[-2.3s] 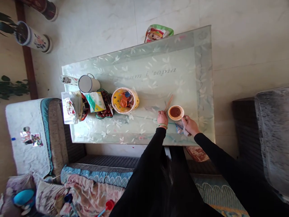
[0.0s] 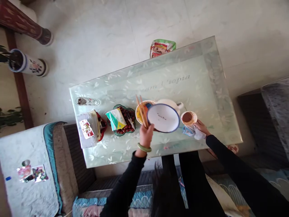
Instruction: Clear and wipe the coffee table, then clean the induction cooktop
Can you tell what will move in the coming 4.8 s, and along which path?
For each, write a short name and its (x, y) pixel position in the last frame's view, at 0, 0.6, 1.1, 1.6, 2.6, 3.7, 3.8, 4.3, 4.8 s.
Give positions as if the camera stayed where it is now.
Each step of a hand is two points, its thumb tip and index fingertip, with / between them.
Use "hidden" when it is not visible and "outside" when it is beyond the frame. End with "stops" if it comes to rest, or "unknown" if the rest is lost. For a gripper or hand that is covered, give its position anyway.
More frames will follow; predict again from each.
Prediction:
wooden chopsticks: (142, 112) (170, 122) (185, 138) (167, 138) (164, 133) (164, 119) (167, 118) (172, 110) (176, 111)
white enamel mug with blue rim: (164, 117) (182, 120) (183, 119) (183, 119) (183, 119) (185, 120) (185, 120) (191, 116) (198, 118)
small paper bowl of sauce: (189, 118) (189, 118) (189, 118) (189, 118) (207, 120) (200, 124) (199, 124) (203, 124) (208, 129)
gray-blue wiping cloth: (193, 132) (213, 151) (195, 145) (176, 143) (170, 137) (171, 126) (173, 125) (175, 117) (179, 119)
left hand: (153, 124)/(150, 124) (179, 126)/(176, 128) (194, 145)/(187, 140) (181, 143)/(172, 139) (174, 136)/(167, 134) (175, 126)/(169, 123) (176, 125)/(170, 121) (179, 118)/(171, 114) (180, 119)/(174, 115)
right hand: (193, 123)/(192, 121) (208, 141)/(206, 142) (192, 137)/(188, 140) (190, 145)/(184, 143) (213, 121)/(211, 117) unknown

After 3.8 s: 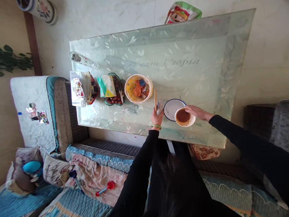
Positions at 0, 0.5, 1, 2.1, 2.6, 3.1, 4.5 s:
wooden chopsticks: (155, 101) (164, 95) (166, 97) outside hidden hidden hidden
white enamel mug with blue rim: (173, 109) (181, 106) (187, 111) outside hidden hidden hidden
small paper bowl of sauce: (185, 117) (185, 117) (185, 121) (245, 160) outside outside hidden
gray-blue wiping cloth: (159, 110) (165, 104) (167, 106) (170, 108) (170, 108) (170, 108) hidden
left hand: (162, 110)/(158, 106) (168, 106)/(162, 99) (168, 105)/(164, 100) outside unknown
right hand: (185, 110)/(182, 112) (196, 112)/(190, 111) (201, 121)/(195, 118) unknown

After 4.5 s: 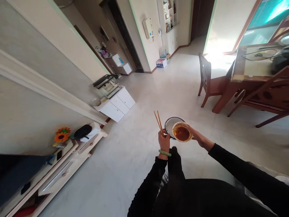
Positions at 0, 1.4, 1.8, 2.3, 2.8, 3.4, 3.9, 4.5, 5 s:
wooden chopsticks: (159, 122) (179, 43) (187, 33) (208, 21) (232, 11) outside outside outside outside
white enamel mug with blue rim: (172, 126) (183, 42) (191, 32) (210, 22) (235, 11) outside outside outside outside
small paper bowl of sauce: (182, 132) (186, 41) (193, 32) (211, 22) (236, 11) outside outside outside outside
left hand: (169, 135)/(166, 134) (181, 46)/(180, 46) (189, 37)/(188, 36) (207, 25)/(206, 24) (231, 15)/(230, 14) (258, 0)/outside outside outside outside
right hand: (186, 125)/(181, 125) (189, 35)/(187, 39) (196, 27)/(194, 32) (214, 18)/(213, 23) (241, 6)/(238, 12) outside unknown

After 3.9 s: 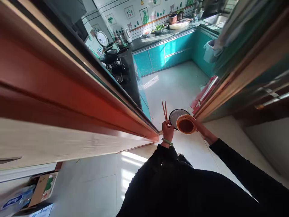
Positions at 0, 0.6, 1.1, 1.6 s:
wooden chopsticks: (165, 113) (157, 71) (158, 49) (160, 32)
white enamel mug with blue rim: (177, 118) (165, 72) (164, 48) (165, 32)
small paper bowl of sauce: (180, 132) (172, 74) (169, 48) (169, 33)
left hand: (173, 126)/(170, 125) (163, 77)/(160, 77) (163, 53)/(160, 54) (163, 36)/(161, 36)

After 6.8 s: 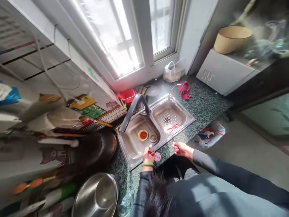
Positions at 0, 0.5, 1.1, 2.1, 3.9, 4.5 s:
left hand: (150, 146)/(149, 147) (217, 145)/(221, 144) outside outside unknown

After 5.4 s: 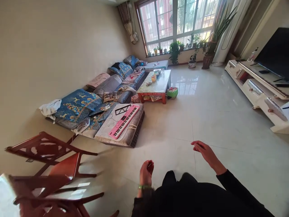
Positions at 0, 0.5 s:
left hand: (150, 161)/(149, 162) (158, 100)/(157, 102)
right hand: (194, 142)/(192, 144) (179, 95)/(180, 98)

